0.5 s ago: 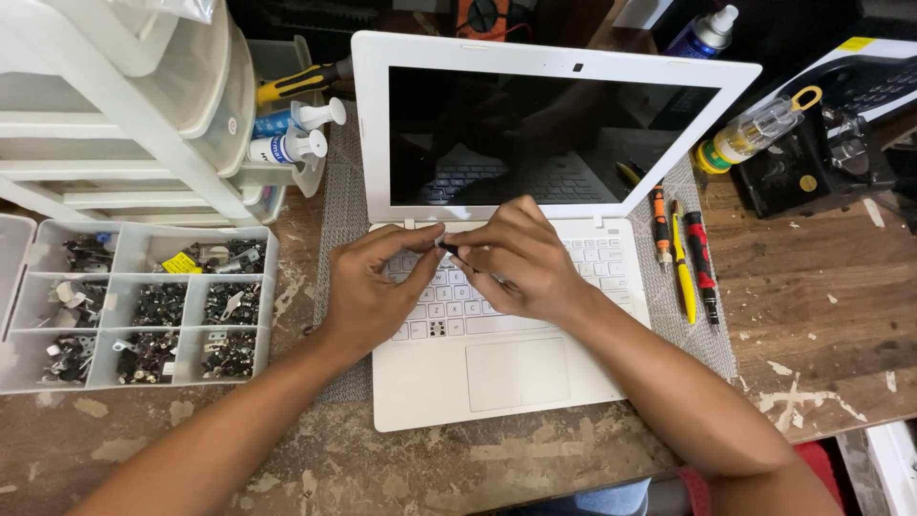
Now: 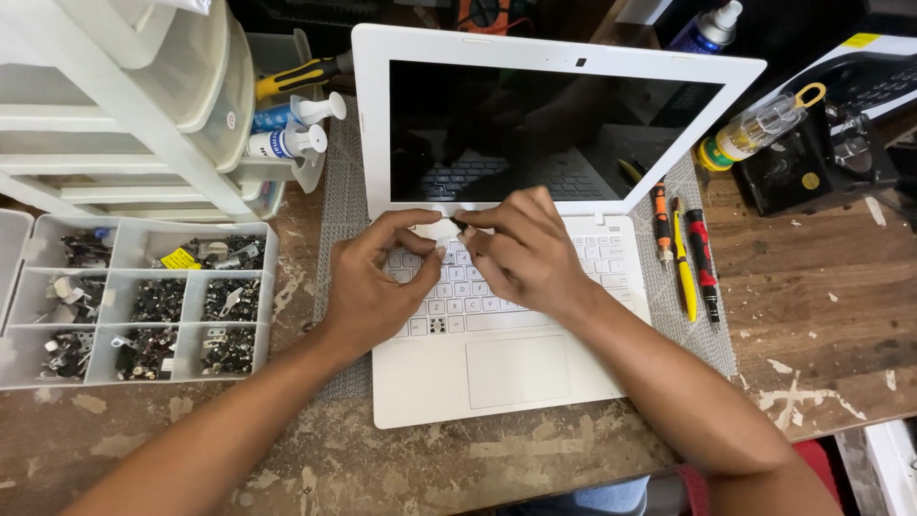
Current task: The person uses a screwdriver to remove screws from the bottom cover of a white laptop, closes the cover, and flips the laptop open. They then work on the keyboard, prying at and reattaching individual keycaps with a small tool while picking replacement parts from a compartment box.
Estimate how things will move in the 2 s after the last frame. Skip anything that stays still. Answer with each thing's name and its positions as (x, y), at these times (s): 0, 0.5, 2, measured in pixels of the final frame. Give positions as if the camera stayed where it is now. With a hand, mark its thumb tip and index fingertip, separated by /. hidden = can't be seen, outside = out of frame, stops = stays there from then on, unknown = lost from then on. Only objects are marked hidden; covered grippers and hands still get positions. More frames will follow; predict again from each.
left hand: (436, 254)/(440, 219) (424, 243)/(428, 225) (394, 255)/(425, 244)
right hand: (469, 234)/(471, 250) (468, 232)/(458, 221) (449, 267)/(444, 261)

